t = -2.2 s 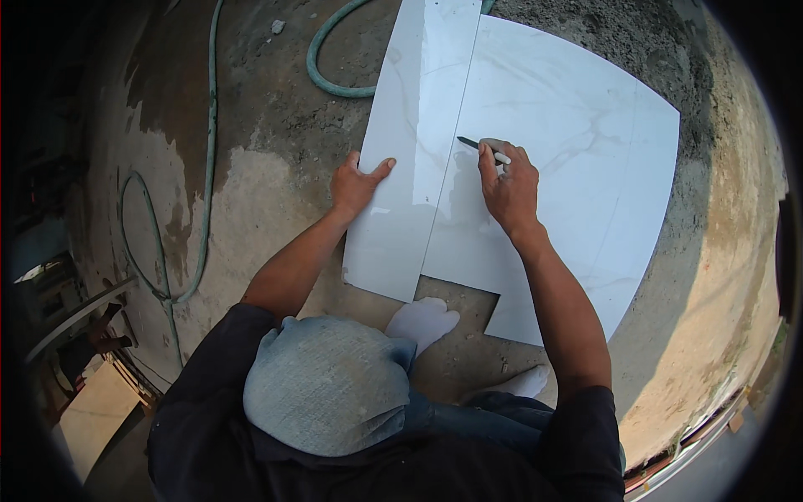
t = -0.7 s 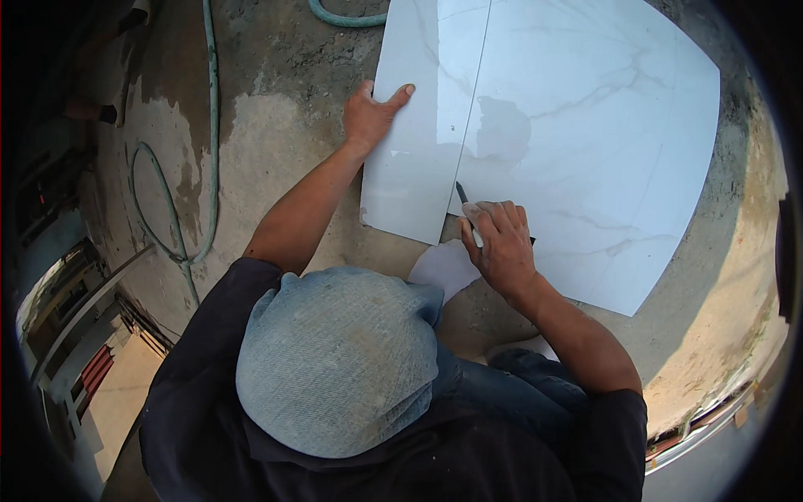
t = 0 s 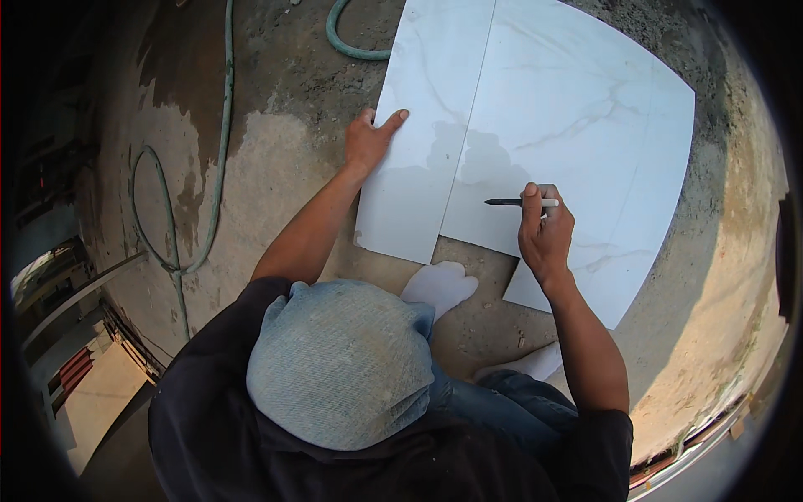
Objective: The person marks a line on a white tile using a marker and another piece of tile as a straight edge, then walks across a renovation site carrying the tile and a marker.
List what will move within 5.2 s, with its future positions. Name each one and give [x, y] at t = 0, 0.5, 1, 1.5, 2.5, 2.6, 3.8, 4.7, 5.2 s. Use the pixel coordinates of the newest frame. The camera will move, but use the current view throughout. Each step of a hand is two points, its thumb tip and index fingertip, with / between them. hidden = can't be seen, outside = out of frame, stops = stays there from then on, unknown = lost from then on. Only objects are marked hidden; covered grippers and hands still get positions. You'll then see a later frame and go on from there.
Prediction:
long narrow white tile strip: [424, 119] [384, 108] [260, 155] [277, 163] [323, 110] [325, 110] [323, 118] [306, 100] [148, 264]
black marker with white end: [521, 202] [591, 175] [717, 200] [716, 193] [699, 231] [698, 232] [754, 260] [671, 343] [639, 423]
left hand: [407, 114]/[379, 119] [348, 102]/[353, 112] [236, 186]/[244, 199] [258, 189]/[257, 207] [296, 105]/[305, 115] [296, 105]/[305, 115] [292, 118]/[293, 130] [278, 87]/[273, 101] [106, 272]/[112, 304]
right hand: [529, 188]/[529, 205] [614, 160]/[601, 179] [745, 210]/[720, 203] [746, 206]/[722, 196] [730, 238]/[708, 237] [730, 239]/[708, 239] [776, 256]/[759, 256] [669, 338]/[666, 341] [637, 424]/[633, 426]

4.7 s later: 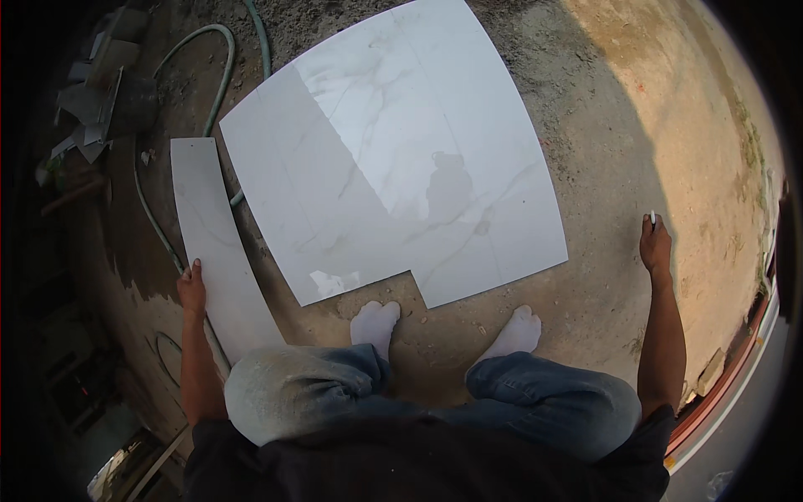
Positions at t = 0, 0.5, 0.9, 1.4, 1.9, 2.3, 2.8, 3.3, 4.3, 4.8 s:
long narrow white tile strip: [217, 255] [170, 389] hidden hidden hidden hidden hidden [59, 320] [40, 254] [45, 211]
black marker with white end: [652, 220] [666, 327] outside hidden hidden hidden [31, 295] [40, 262] [53, 230] [62, 189]
left hand: [194, 259]/[201, 267] [146, 402]/[157, 421] outside unknown
right hand: [646, 217]/[649, 222] [663, 332]/[663, 334] outside/[584, 499] unknown

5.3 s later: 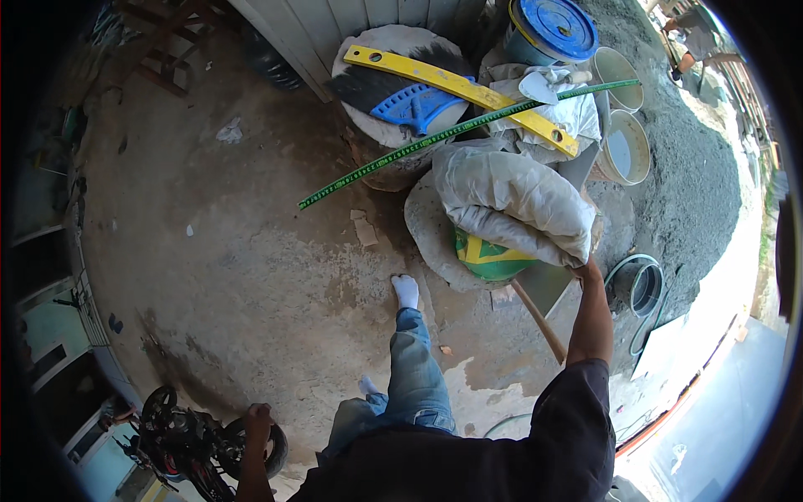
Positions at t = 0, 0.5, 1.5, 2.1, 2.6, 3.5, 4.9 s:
long narrow white tile strip: [547, 284] [560, 256] [543, 272] [549, 269] stops
black marker with white end: [572, 266] [605, 223] [554, 281] [565, 271] [243, 306] [159, 177] [151, 59]
left hand: [267, 408]/[270, 412] [297, 397]/[298, 402] [292, 390]/[294, 395] [283, 382]/[288, 376] [235, 342]/[238, 327] [147, 217]/[158, 201] [169, 19]/[173, 43]
right hand: [560, 258]/[566, 243] [597, 214]/[592, 231] [553, 273]/[549, 278] [566, 264]/[563, 276] [240, 304]/[251, 305] [153, 172]/[164, 181] [136, 52]/[148, 51]

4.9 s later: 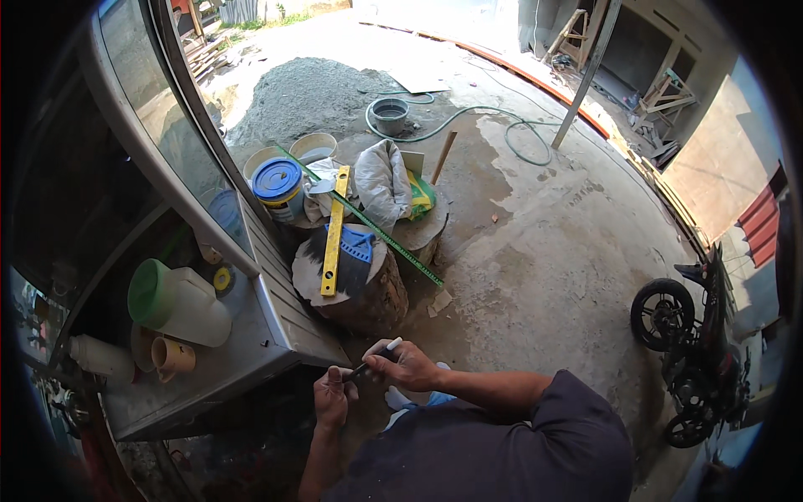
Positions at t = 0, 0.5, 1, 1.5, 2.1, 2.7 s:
black marker with white end: [374, 358] [356, 395] [327, 403] [257, 344] hidden hidden
left hand: [330, 368]/[351, 374] [344, 394]/[347, 405] [322, 400]/[314, 397] [258, 353]/[250, 355] [248, 360]/[235, 368] [490, 266]/[485, 268]
right hand: [371, 358]/[367, 360] [372, 383]/[372, 380] [339, 398]/[353, 406] [399, 324]/[400, 332] [601, 378]/[598, 383] [625, 280]/[622, 286]

